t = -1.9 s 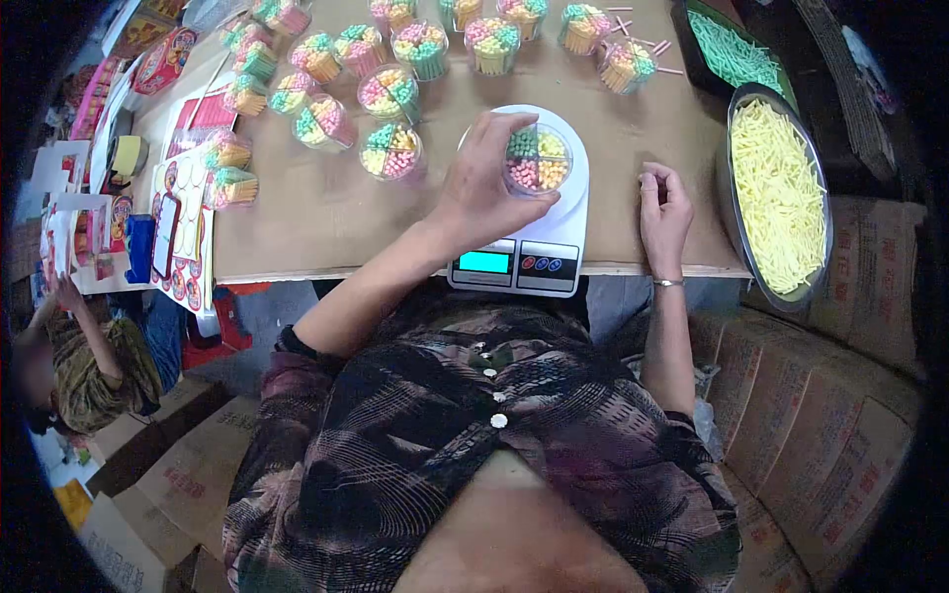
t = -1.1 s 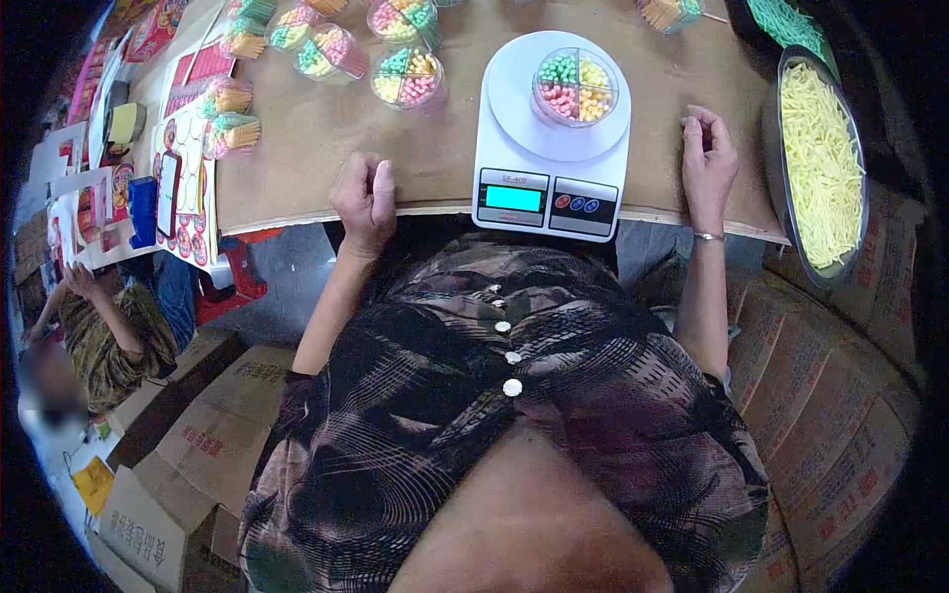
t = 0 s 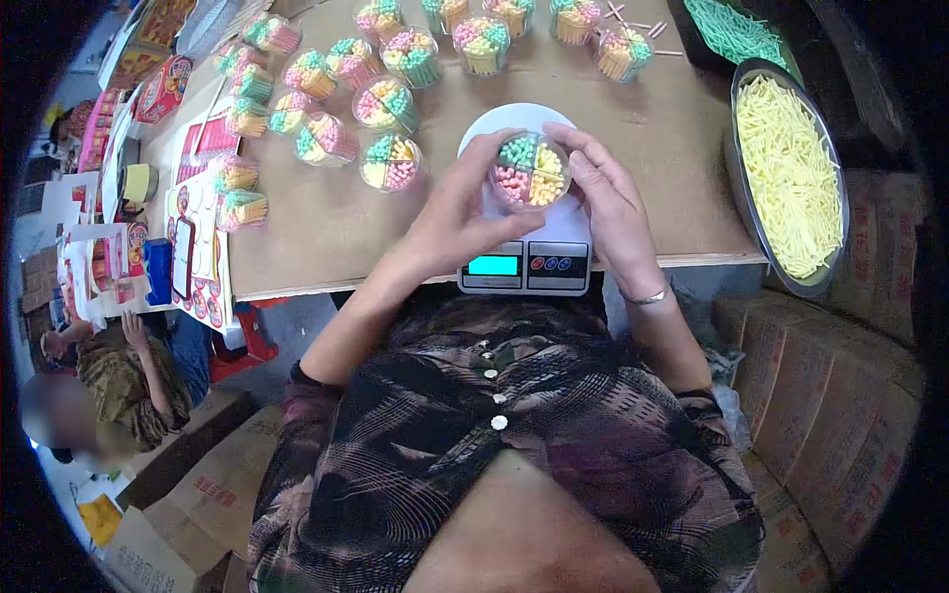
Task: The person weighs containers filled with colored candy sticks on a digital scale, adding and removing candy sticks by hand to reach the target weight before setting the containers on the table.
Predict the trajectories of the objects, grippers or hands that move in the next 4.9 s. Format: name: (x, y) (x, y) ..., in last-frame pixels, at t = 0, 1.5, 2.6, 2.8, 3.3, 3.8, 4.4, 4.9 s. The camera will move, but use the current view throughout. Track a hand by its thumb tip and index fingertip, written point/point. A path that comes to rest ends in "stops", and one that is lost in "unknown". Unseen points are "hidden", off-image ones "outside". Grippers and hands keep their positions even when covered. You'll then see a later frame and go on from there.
clear cup of colored candy sticks: (529, 172) (514, 200) (527, 153) (521, 153) (521, 153) (521, 153) (503, 156) (533, 167)
left hand: (535, 224)/(513, 132) (523, 241)/(510, 176) (527, 196)/(522, 123) (515, 208)/(501, 112) (412, 255)/(401, 221) (488, 209)/(470, 131) (508, 185)/(501, 117) (523, 201)/(534, 129)
right hand: (570, 160)/(544, 130) (549, 178)/(542, 175) (739, 21)/(744, 11) (653, 77)/(652, 64) (623, 147)/(616, 143) (602, 150)/(590, 144) (549, 160)/(528, 139) (570, 159)/(550, 146)

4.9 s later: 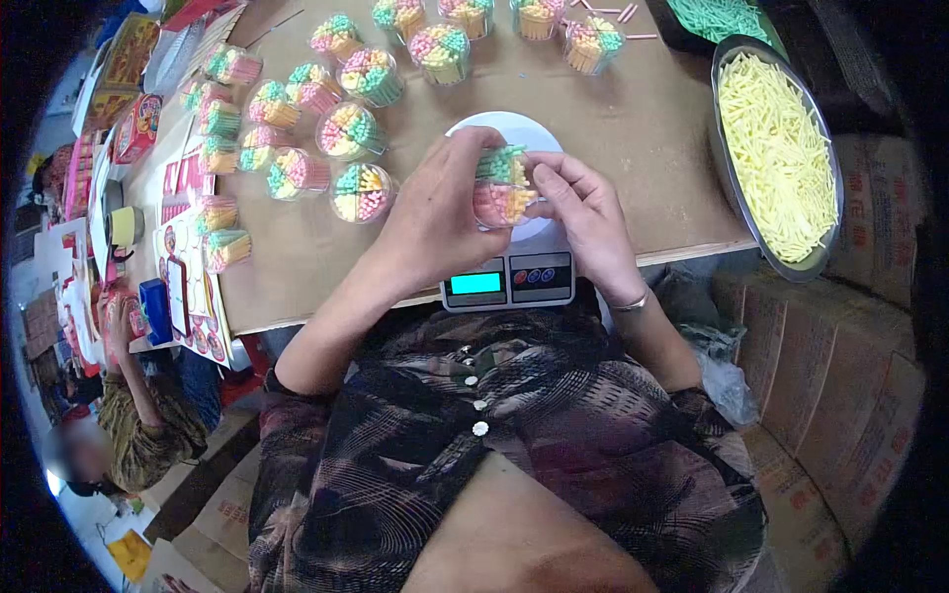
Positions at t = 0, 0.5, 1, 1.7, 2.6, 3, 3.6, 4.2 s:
clear cup of colored candy sticks: (501, 187) (509, 207) (503, 210) (522, 188) (521, 182) (511, 181) stops
orange candy sticks: hidden hidden hidden (541, 198) (557, 196) (648, 102) outside hidden
left hand: (494, 223)/(498, 148) (499, 242)/(506, 170) (494, 246)/(500, 177) (508, 218)/(510, 147) (515, 228)/(507, 147) (487, 231)/(455, 145) (420, 271)/(374, 235) (436, 261)/(392, 209)
right hand: (540, 174)/(518, 160) (536, 195)/(530, 186) (532, 198)/(526, 178) (561, 180)/(538, 155) (578, 204)/(577, 195) (683, 106)/(678, 104) unknown

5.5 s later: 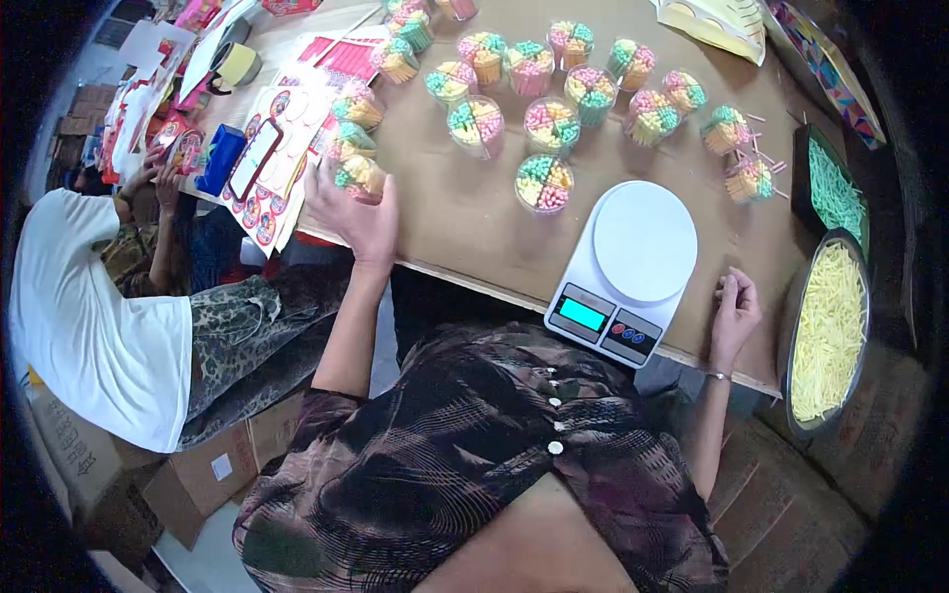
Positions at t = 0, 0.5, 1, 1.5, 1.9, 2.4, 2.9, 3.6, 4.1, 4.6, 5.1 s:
clear cup of colored candy sticks: (544, 184) (596, 211) (664, 240) (664, 240) (664, 240) (664, 240) (664, 242) (624, 239) (620, 233) (640, 234) (638, 242)
left hand: (389, 179)/(332, 160) (607, 239)/(590, 168) (561, 239)/(551, 195) (505, 207)/(511, 201) (533, 218)/(531, 202) (602, 264)/(624, 182) (635, 268)/(684, 205) (612, 277)/(635, 209) (621, 253)/(637, 187) (635, 271)/(647, 205) (634, 274)/(647, 205)
right hand: (731, 283)/(728, 274) (730, 281)/(728, 273) (727, 279)/(726, 271) (728, 278)/(727, 268) (730, 277)/(729, 268) (712, 281)/(710, 265) (690, 287)/(689, 266) (655, 274)/(656, 231) (657, 260)/(657, 218) (662, 269)/(657, 228) (669, 257)/(665, 240)

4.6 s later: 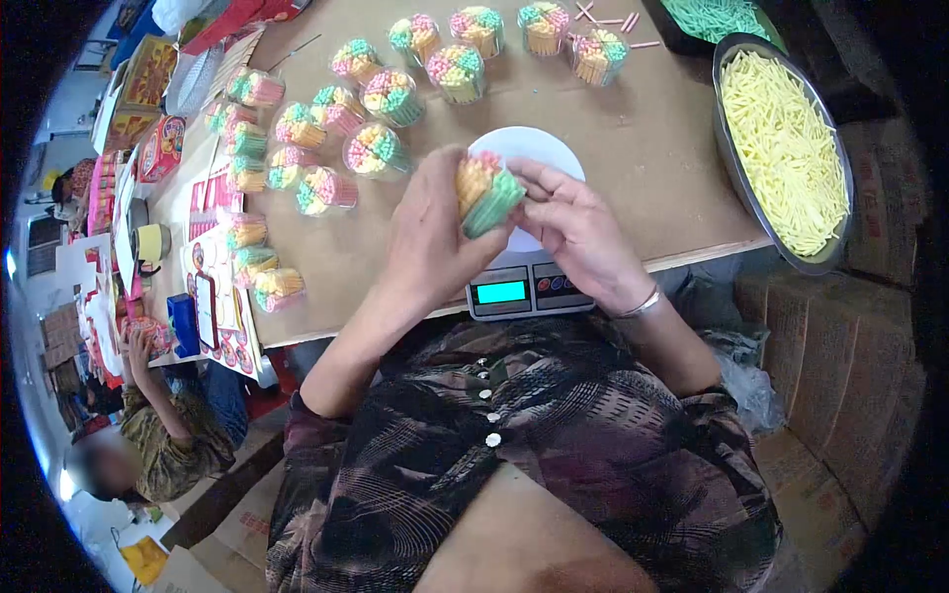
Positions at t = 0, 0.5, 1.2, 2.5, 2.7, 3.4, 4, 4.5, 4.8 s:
clear cup of colored candy sticks: (488, 194) (487, 204) (486, 208) (511, 184) (511, 184) (511, 184) (511, 184) (352, 264) (312, 264)
green candy sticks: hidden hidden (500, 207) (624, 169) (628, 168) (613, 159) (697, 36) hidden hidden
left hand: (497, 234)/(467, 168) (499, 236)/(467, 167) (501, 240)/(466, 165) (388, 225)/(389, 207) (385, 223)/(391, 207) (387, 226)/(395, 210) (463, 247)/(417, 198) (362, 270)/(304, 254) (334, 265)/(281, 249)
right hand: (526, 213)/(505, 175) (527, 196)/(514, 182) (520, 208)/(512, 205) (649, 171)/(641, 159) (650, 169)/(642, 158) (643, 152)/(637, 148) (683, 44)/(678, 29) (618, 147)/(612, 140) (620, 144)/(614, 139)

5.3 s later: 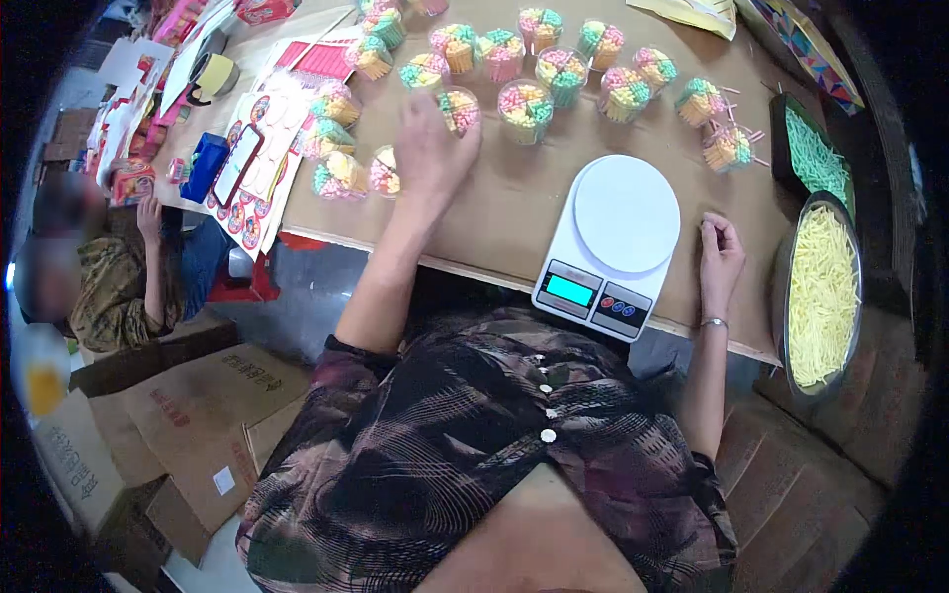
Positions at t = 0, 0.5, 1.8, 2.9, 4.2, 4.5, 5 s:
clear cup of colored candy sticks: (457, 113) (634, 220) (635, 212) (616, 222) (616, 249) (614, 246) (630, 243)
pink candy sticks: hidden hidden hidden hidden (638, 248) (649, 250) (674, 257)
left hand: (475, 128)/(438, 108) (640, 247)/(649, 181) (510, 209)/(512, 204) (625, 248)/(645, 186) (604, 273)/(635, 215) (601, 273)/(633, 215) (623, 275)/(639, 207)
right hand: (706, 228)/(703, 222) (708, 229)/(705, 222) (703, 229)/(702, 219) (653, 268)/(651, 202) (645, 255)/(639, 251) (669, 261)/(667, 257) (689, 263)/(694, 252)

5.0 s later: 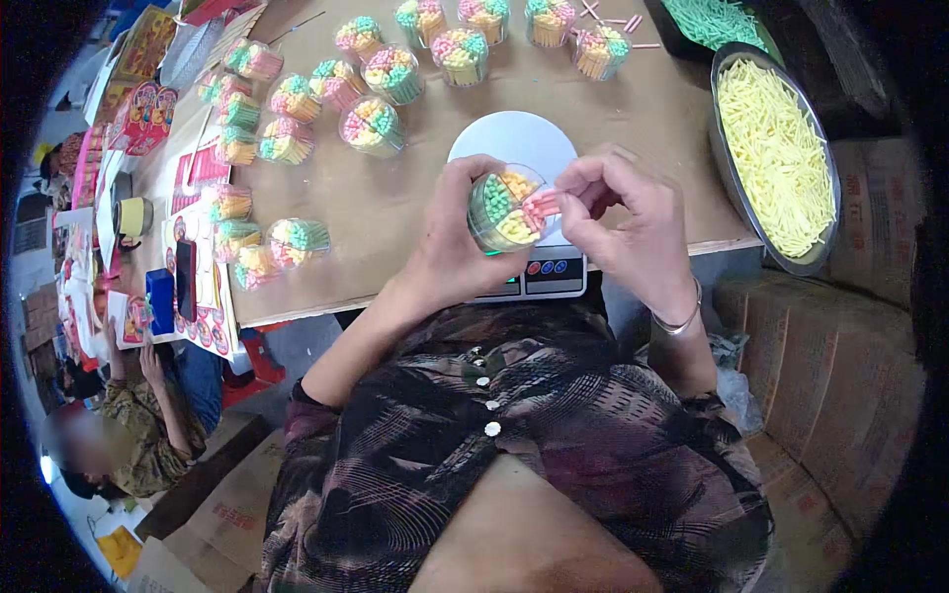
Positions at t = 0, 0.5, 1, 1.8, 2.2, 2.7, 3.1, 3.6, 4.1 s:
clear cup of colored candy sticks: (509, 208) (522, 179) (512, 169) stops
pink candy sticks: (546, 205) (616, 148) (629, 152) (629, 155) (622, 156) (661, 7) outside outside hidden
left hand: (518, 242)/(496, 168) (531, 214)/(511, 144) (444, 225)/(409, 157) (387, 200)/(397, 181) (387, 202)/(400, 185) (387, 202)/(398, 187) (387, 199)/(398, 182) (394, 203)/(396, 180) (401, 211)/(404, 189)
right hand: (568, 202)/(566, 188) (644, 152)/(643, 139) (653, 156)/(650, 145) (651, 158)/(647, 146) (645, 158)/(644, 148) (690, 8)/(686, 5) outside outside outside

